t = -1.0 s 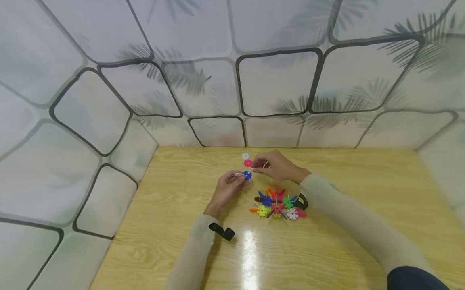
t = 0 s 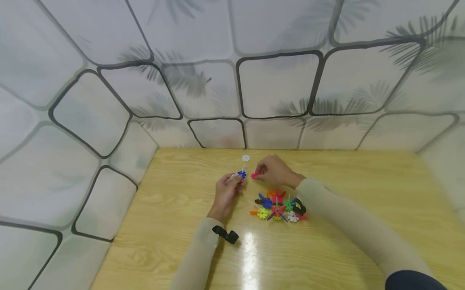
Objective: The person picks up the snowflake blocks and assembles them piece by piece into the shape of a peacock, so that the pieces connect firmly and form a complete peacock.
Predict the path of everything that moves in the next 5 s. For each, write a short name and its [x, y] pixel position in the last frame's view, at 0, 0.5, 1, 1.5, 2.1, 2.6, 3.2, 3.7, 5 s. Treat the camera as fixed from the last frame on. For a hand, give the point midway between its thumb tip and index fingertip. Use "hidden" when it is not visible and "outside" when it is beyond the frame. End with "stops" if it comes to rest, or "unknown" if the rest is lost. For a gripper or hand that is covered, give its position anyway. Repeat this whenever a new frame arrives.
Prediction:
pink snowflake block: [254, 176] [254, 178] [255, 177] [250, 185] [252, 191] [249, 192] [246, 190] [246, 190] hidden
white snowflake block: [246, 158] [246, 158] [246, 158] [246, 158] [249, 160] [259, 171] [250, 174] [252, 176] [253, 177]
small blue and white snowflake block assembly: [242, 174] [247, 175] [248, 175] [244, 179] [250, 186] stops
left hand: [240, 175] [246, 177] [248, 178] [246, 182] [249, 188] [247, 187] [246, 185] stops
right hand: [255, 178] [254, 181] [254, 181] [259, 175] [250, 164] [257, 170] [252, 171] [253, 174] [255, 176]

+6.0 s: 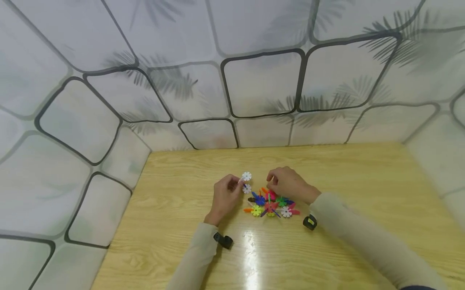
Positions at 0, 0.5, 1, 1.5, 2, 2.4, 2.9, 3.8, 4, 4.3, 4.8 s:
white snowflake block: [247, 176] [254, 177] [261, 184] [262, 184] [263, 184] [262, 184] [264, 184] [263, 197] stops
small blue and white snowflake block assembly: [246, 187] [251, 188] [257, 189] [257, 190] [256, 190] [256, 191] [256, 191] [255, 204] [259, 205] stops
large multicolored snowflake block assembly: [271, 205] [270, 207] [268, 207] [268, 207] [267, 207] [267, 208] [268, 208] [276, 200] stops
left hand: [243, 182] [248, 182] [257, 186] [256, 187] [256, 188] [256, 188] [256, 189] [254, 198] stops
right hand: [266, 183] [265, 186] [263, 188] [267, 187] [273, 203] [270, 205] [269, 206] [282, 197] [285, 195] stops

